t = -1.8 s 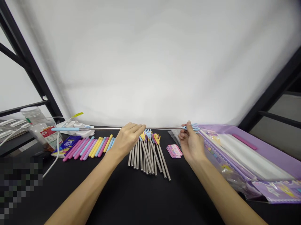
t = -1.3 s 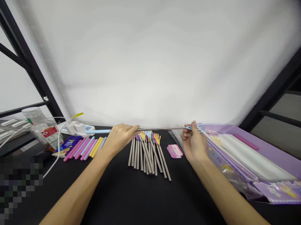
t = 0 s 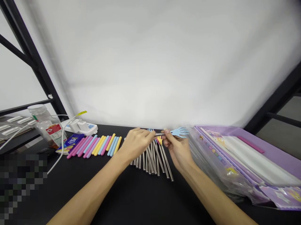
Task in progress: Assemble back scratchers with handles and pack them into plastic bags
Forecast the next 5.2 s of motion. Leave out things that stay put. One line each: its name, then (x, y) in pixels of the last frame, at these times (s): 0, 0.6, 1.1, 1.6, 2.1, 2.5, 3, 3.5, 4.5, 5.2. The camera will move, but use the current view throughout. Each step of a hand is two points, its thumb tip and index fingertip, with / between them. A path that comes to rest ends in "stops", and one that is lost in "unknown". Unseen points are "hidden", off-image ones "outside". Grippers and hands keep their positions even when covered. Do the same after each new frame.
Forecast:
blue telescopic back scratcher: (162, 134) (151, 129) (154, 129) (151, 134) (155, 136) (153, 132) (154, 127) (152, 128) (161, 132) (159, 124)
left hand: (152, 136)/(151, 135) (137, 130)/(140, 127) (130, 130)/(125, 133) (132, 137)/(130, 133) (154, 136)/(155, 134) (149, 133)/(156, 127) (121, 122)/(121, 121) (121, 122)/(123, 118) (148, 137)/(150, 133) (120, 122)/(122, 118)
right hand: (167, 129)/(167, 131) (179, 131)/(181, 122) (189, 129)/(195, 133) (191, 133)/(196, 136) (161, 136)/(165, 138) (169, 134)/(177, 139) (194, 126)/(200, 134) (199, 137)/(199, 137) (180, 135)/(180, 136) (197, 128)/(198, 133)

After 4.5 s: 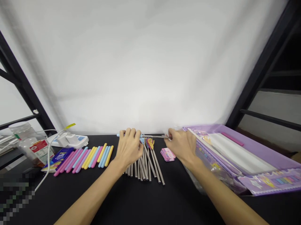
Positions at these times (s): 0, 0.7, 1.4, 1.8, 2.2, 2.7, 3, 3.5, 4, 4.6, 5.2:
blue telescopic back scratcher: (150, 136) (148, 129) (149, 139) (150, 142) (152, 139) (155, 140) (151, 139) (143, 135) (143, 144) (143, 144) (152, 139)
clear plastic bag: hidden hidden hidden hidden hidden (189, 152) (167, 144) (163, 149) (166, 126) (175, 126) (176, 126)
left hand: (139, 142)/(141, 139) (110, 130)/(113, 126) (144, 143)/(150, 137) (150, 145)/(150, 142) (149, 144)/(149, 142) (155, 144)/(156, 147) (150, 135)/(153, 146) (145, 136)/(147, 142) (142, 146)/(142, 156) (144, 146)/(145, 141) (146, 150)/(149, 145)
right hand: (168, 137)/(169, 138) (183, 129)/(185, 134) (161, 146)/(159, 141) (168, 144)/(166, 140) (187, 135)/(188, 134) (185, 137)/(187, 139) (159, 136)/(157, 144) (157, 149)/(160, 151) (163, 133)/(168, 139) (160, 134)/(162, 137) (158, 137)/(157, 140)

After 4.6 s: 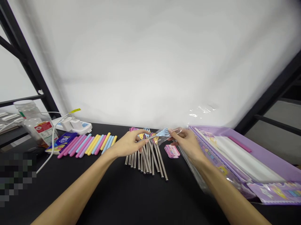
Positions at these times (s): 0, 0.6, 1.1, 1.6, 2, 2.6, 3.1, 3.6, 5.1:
blue telescopic back scratcher: (150, 138) (159, 134) (152, 141) (154, 144) (167, 141) (176, 127) (172, 124) (165, 125) (155, 189)
clear plastic bag: (186, 124) (188, 123) (154, 132) (154, 133) (173, 128) (178, 125) (173, 124) (167, 124) (155, 181)
left hand: (150, 139)/(151, 135) (153, 144)/(155, 140) (157, 143)/(146, 152) (151, 142)/(157, 141) (165, 150)/(168, 145) (162, 147)/(161, 135) (165, 157)/(159, 141) (161, 144)/(153, 145) (157, 152)/(158, 131)
right hand: (168, 130)/(169, 133) (167, 133)/(164, 135) (162, 133)/(162, 134) (158, 138)/(162, 140) (169, 129)/(167, 132) (171, 130)/(169, 133) (168, 131)/(164, 129) (162, 136)/(158, 134) (171, 160)/(170, 146)

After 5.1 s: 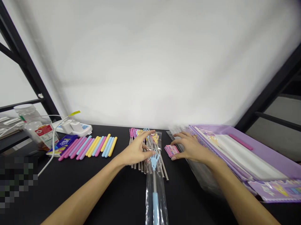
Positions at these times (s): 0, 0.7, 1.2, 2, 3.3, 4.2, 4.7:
pink label card: (172, 151) (172, 149) (172, 149) (164, 141) (162, 138) (161, 139) (160, 141)
left hand: (156, 152)/(157, 131) (157, 153)/(158, 131) (157, 154)/(158, 131) (157, 155)/(159, 132) (161, 158)/(157, 126) (161, 155)/(156, 125) (161, 154)/(156, 125)
right hand: (171, 159)/(171, 146) (170, 159)/(170, 144) (171, 159)/(172, 146) (165, 148)/(161, 133) (164, 136)/(167, 136) (162, 138)/(165, 136) (164, 140)/(165, 135)

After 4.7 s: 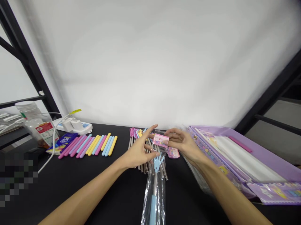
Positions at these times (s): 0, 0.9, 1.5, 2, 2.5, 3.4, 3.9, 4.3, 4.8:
blue telescopic back scratcher: (155, 189) (160, 188) (229, 138) (236, 158) (232, 159) stops
clear plastic bag: (155, 184) (160, 185) (229, 138) (236, 158) (230, 157) stops
pink label card: (161, 141) (157, 139) (202, 105) (206, 132) stops
metal rod with yellow claw: (162, 157) (162, 157) (162, 157) (162, 157) (162, 157) (162, 155) (157, 149) (161, 139) (175, 126)
yellow handle grip: (113, 146) (113, 146) (113, 146) (113, 146) (113, 146) (115, 147) (117, 147) (122, 137) (139, 136)
left hand: (161, 154)/(157, 125) (159, 147)/(154, 123) (187, 138)/(186, 127) (203, 156)/(204, 151) (145, 131)/(147, 132) (129, 131)/(129, 133) (116, 142)/(120, 138) (125, 136)/(126, 137) (143, 137)/(148, 134)
right hand: (164, 140)/(165, 135) (160, 143)/(169, 139) (209, 128)/(206, 122) (216, 143)/(217, 142) (163, 135)/(162, 136) (159, 149)/(161, 143) (156, 142)/(157, 143) (161, 134)/(160, 134) (174, 124)/(176, 124)

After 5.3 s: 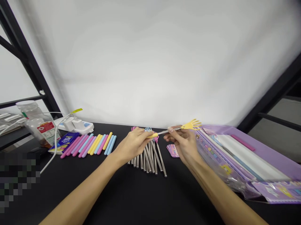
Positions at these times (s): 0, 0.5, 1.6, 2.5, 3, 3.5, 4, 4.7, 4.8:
metal rod with yellow claw: (178, 128) (165, 135) (163, 130) (146, 127) (145, 127) (146, 126) (153, 122) (146, 135) (146, 132)
yellow handle grip: (147, 137) (145, 137) (122, 134) (99, 126) (94, 125) (88, 123) (78, 119) (98, 141) (98, 135)
left hand: (150, 138)/(154, 134) (152, 139)/(152, 138) (143, 134)/(144, 132) (143, 129)/(150, 127) (142, 128)/(147, 125) (135, 125)/(141, 125) (130, 122)/(136, 121) (153, 133)/(156, 133) (154, 134)/(157, 133)
right hand: (169, 128)/(170, 130) (157, 135)/(158, 135) (169, 128)/(171, 128) (166, 128)/(168, 128) (172, 126)/(173, 127) (186, 118)/(186, 124) (218, 114)/(213, 121) (177, 125)/(172, 130) (174, 125)/(169, 130)

